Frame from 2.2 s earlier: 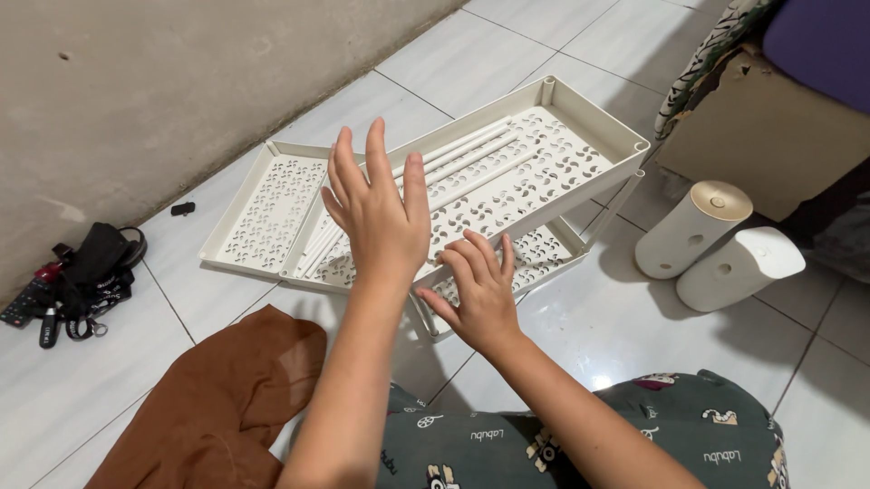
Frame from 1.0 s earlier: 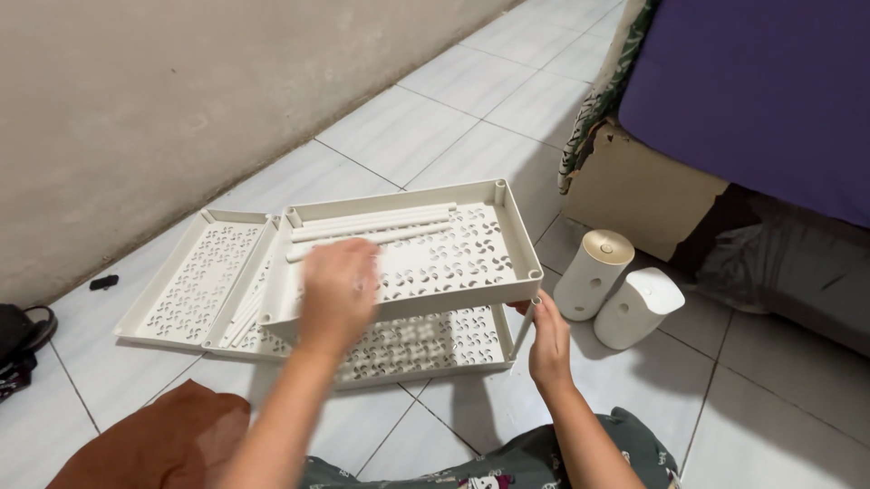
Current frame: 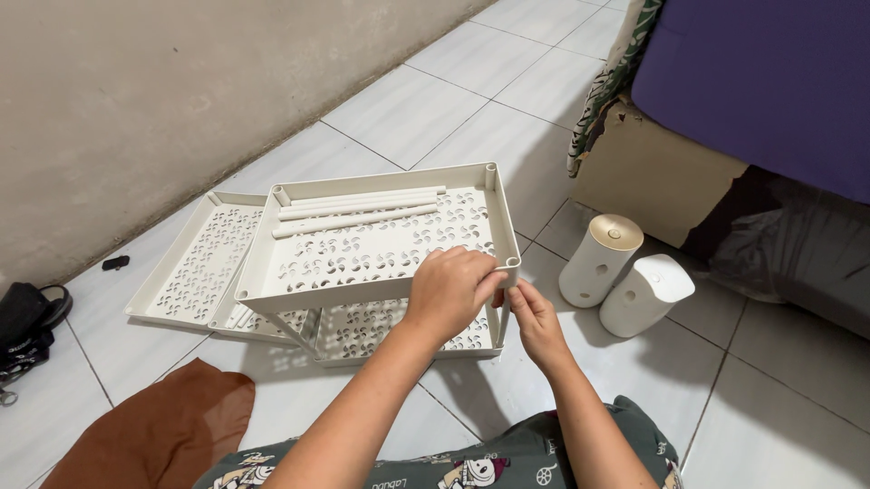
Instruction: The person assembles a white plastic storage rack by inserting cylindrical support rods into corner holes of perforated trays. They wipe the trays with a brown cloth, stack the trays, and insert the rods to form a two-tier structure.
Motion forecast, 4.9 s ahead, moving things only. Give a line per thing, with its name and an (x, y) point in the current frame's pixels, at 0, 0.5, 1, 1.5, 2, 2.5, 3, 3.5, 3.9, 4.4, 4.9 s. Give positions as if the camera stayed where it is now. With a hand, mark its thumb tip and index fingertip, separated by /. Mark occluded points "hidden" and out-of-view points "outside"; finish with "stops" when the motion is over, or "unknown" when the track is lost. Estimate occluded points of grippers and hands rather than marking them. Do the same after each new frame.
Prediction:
white two-tier plastic rack: (383, 255) (377, 258) (367, 253) (364, 254) (355, 263) (384, 269) (384, 260) (384, 260) (395, 241) stops
brown cloth: (160, 435) (160, 435) (160, 435) (160, 435) (160, 435) outside (131, 454) (203, 380) (248, 383) (308, 363) (345, 379)
left hand: (501, 276)/(489, 288) (499, 278)/(487, 284) (569, 191)/(561, 162) (581, 208)/(561, 168) (508, 300)/(511, 281) (156, 488)/outside (68, 464)/(66, 461) (205, 312)/(214, 324) (395, 304)/(386, 272) (495, 284)/(490, 287) (393, 301)/(396, 283)
right hand: (511, 290)/(494, 288) (510, 291)/(493, 284) (504, 295)/(490, 289) (500, 305)/(493, 286) (502, 306)/(497, 298) (523, 308)/(527, 288) (633, 373)/(652, 381) (517, 289)/(532, 268) (480, 278)/(507, 267) (498, 279)/(506, 259) (482, 281)/(506, 275)

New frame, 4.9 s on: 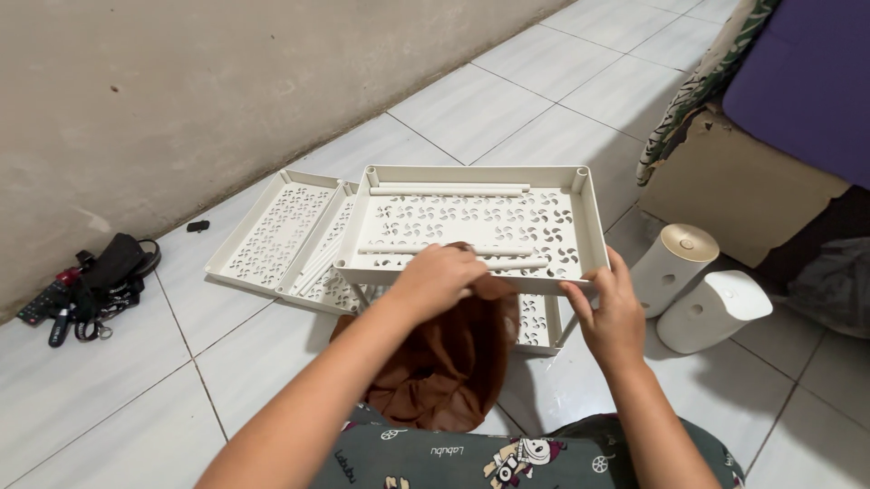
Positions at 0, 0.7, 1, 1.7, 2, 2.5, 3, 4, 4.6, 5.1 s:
white two-tier plastic rack: (476, 238) (474, 240) (479, 245) (479, 245) (475, 250) (474, 255) (481, 260) (485, 252) stops
brown cloth: (442, 360) (396, 359) (424, 365) (372, 368) (405, 371) (374, 368) (363, 366) (338, 368) (357, 374) (404, 388)
left hand: (469, 293)/(476, 276) (558, 284)/(545, 281) (448, 282)/(452, 275) (509, 285)/(498, 279) (443, 277)/(452, 253) (349, 283)/(356, 262) (301, 292)/(302, 274) (279, 299)/(272, 278) (523, 362)/(512, 345) (449, 345)/(446, 333)
right hand: (563, 284)/(589, 282) (568, 285)/(594, 278) (564, 288)/(590, 285) (566, 291)/(594, 285) (562, 288)/(590, 286) (563, 290)/(592, 289) (588, 272)/(602, 280) (558, 233)/(554, 233) (557, 246)/(566, 215) (557, 250)/(569, 221)

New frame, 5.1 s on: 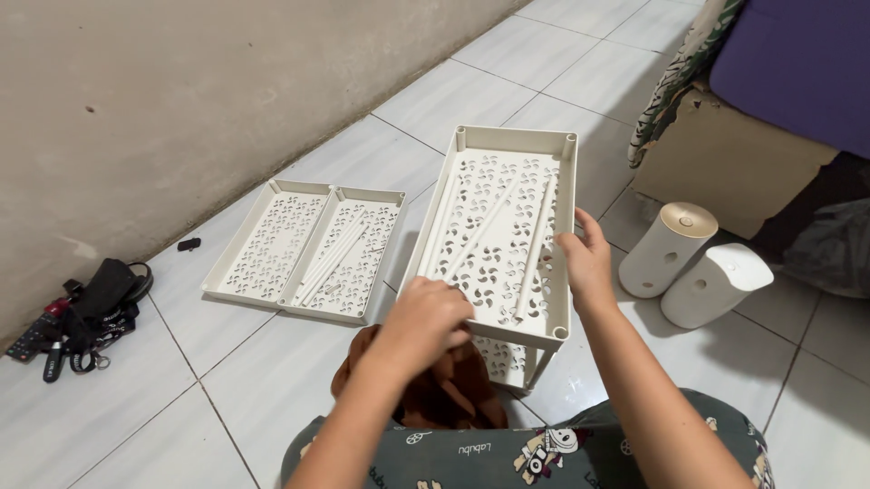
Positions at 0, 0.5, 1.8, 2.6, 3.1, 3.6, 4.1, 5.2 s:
white two-tier plastic rack: (495, 244) (490, 246) (486, 252) (488, 243) (482, 253) (477, 254) (478, 265) (460, 266)
brown cloth: (435, 383) (436, 395) (418, 385) (409, 364) (434, 364) (443, 378) (411, 364) (395, 362)
bunch of white plastic rods: (510, 238) (510, 238) (510, 238) (510, 238) (510, 238) (510, 238) (510, 238) (396, 215)
left hand: (467, 338)/(463, 327) (497, 349)/(505, 333) (419, 342)/(424, 326) (561, 365)/(530, 338) (454, 304)/(441, 274) (474, 304)/(472, 273) (375, 284)/(385, 275) (353, 286)/(358, 284)
right hand: (561, 235)/(569, 207) (558, 242)/(565, 203) (553, 236)/(573, 224) (583, 281)/(626, 242) (584, 277)/(598, 225) (590, 271)/(602, 218) (593, 269)/(593, 217) (461, 296)/(472, 222)

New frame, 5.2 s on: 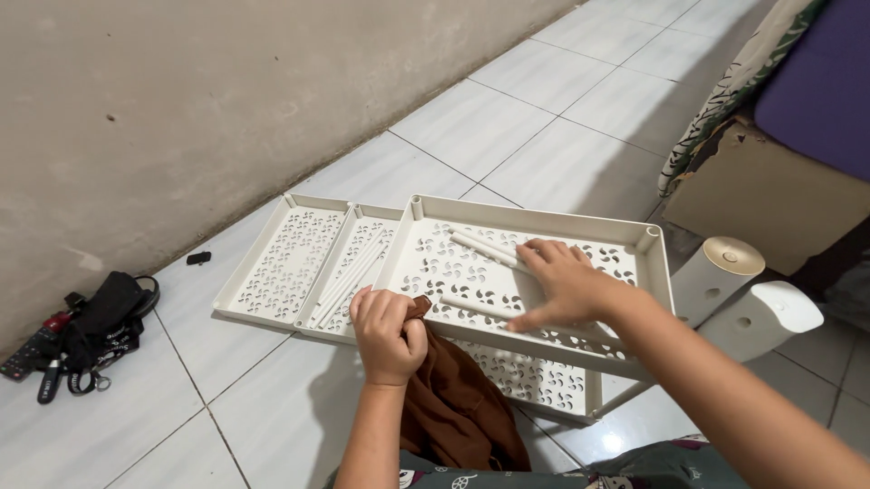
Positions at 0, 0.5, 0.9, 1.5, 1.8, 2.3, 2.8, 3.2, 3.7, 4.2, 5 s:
white two-tier plastic rack: (519, 299) (522, 301) (527, 302) (530, 306) (526, 299) (518, 298) (531, 298) (546, 284) (544, 291) (547, 264) (531, 280)
brown cloth: (451, 401) (455, 403) (453, 403) (462, 406) (465, 401) (459, 398) (467, 408) (475, 417) (426, 412) (488, 398) (481, 406)
bunch of white plastic rods: (517, 261) (523, 274) (751, 221) outside outside hidden (727, 312) (792, 299) (801, 334) outside (566, 328)
left hand: (406, 316)/(410, 315) (407, 316)/(411, 315) (407, 317)/(412, 312) (410, 323)/(414, 314) (409, 321)/(413, 313) (409, 321)/(414, 308) (429, 331)/(428, 313) (433, 345)/(443, 322) (489, 372)/(499, 356) (444, 349)/(458, 317) (449, 346)/(455, 315)
right hand: (513, 328)/(521, 251) (522, 281)/(526, 269) (670, 213)/(684, 228) outside outside (630, 250)/(624, 244) (646, 296)/(649, 312) (673, 310)/(667, 292) (666, 328)/(666, 309) (710, 266)/(716, 254) (534, 326)/(554, 317)

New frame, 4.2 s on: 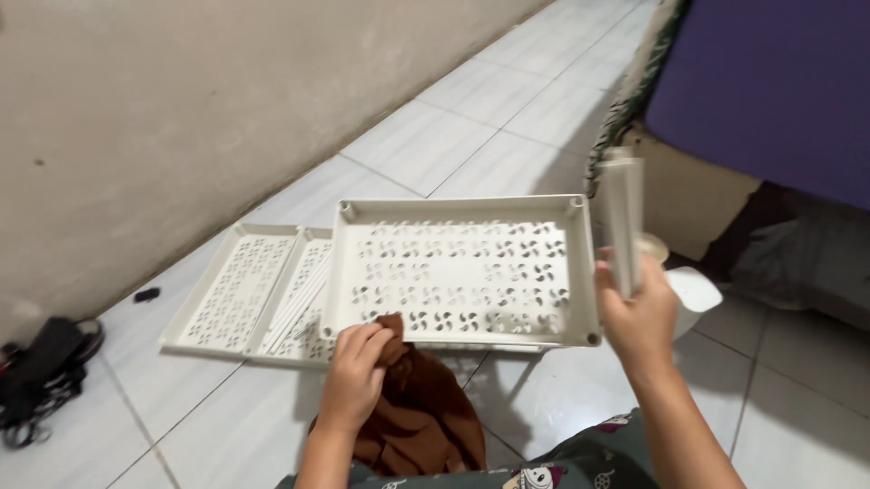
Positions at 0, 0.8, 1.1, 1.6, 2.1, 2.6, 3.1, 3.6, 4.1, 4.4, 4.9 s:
white two-tier plastic rack: (462, 274) (457, 287) (465, 297) (480, 295) (466, 304) (473, 290) (467, 294) (467, 297) (456, 309) (471, 284) (486, 223)
brown cloth: (419, 407) (387, 421) (391, 424) (407, 417) (415, 428) (398, 410) (419, 418) (383, 412) (403, 425) (370, 404) (171, 449)
bunch of white plastic rods: (625, 244) (462, 310) (478, 293) (640, 273) (619, 294) (620, 302) (613, 304) (613, 303) (598, 304) (606, 290) (600, 207)
left hand: (376, 364)/(387, 331) (376, 361)/(377, 330) (393, 365)/(379, 335) (388, 367)/(397, 345) (382, 366)/(379, 349) (507, 377)/(498, 377) (378, 331)/(371, 320) (480, 360)/(488, 350) (364, 292)/(354, 284) (442, 332)/(452, 322) outside
right hand: (599, 265)/(606, 253) (457, 334)/(482, 323) (476, 311)/(498, 317) (595, 281)/(621, 295) (580, 324)/(588, 308) (576, 322)/(588, 306) (571, 326)/(581, 310) (571, 327)/(579, 309) (560, 337)/(563, 325) (568, 309)/(574, 302) (571, 214)/(575, 217)

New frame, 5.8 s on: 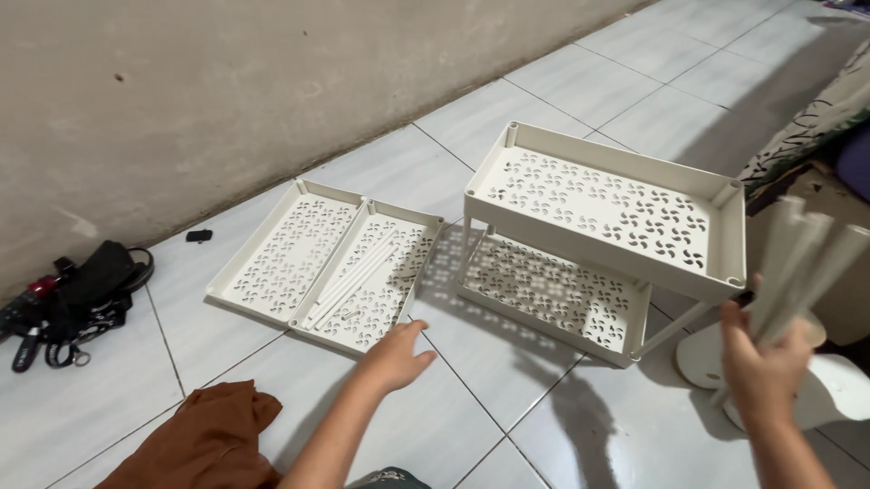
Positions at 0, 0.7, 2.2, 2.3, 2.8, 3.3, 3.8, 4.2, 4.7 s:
white two-tier plastic rack: (595, 234) (585, 234) (557, 324) (560, 323) (558, 322) (565, 324) stops
brown cloth: (197, 441) (197, 441) outside outside outside outside outside outside outside
bunch of white plastic rods: (782, 296) (745, 274) (758, 389) (757, 384) (742, 379) (741, 383) stops
left hand: (431, 355)/(422, 327) (441, 349)/(425, 319) outside outside (130, 401)/(161, 405) (422, 323)/(424, 309) (389, 308)/(389, 290) (399, 312)/(407, 302) (426, 351)/(420, 308)
right hand: (722, 300)/(739, 300) (722, 299)/(724, 281) (716, 394)/(715, 377) (712, 390)/(711, 377) (697, 389)/(702, 378) stops

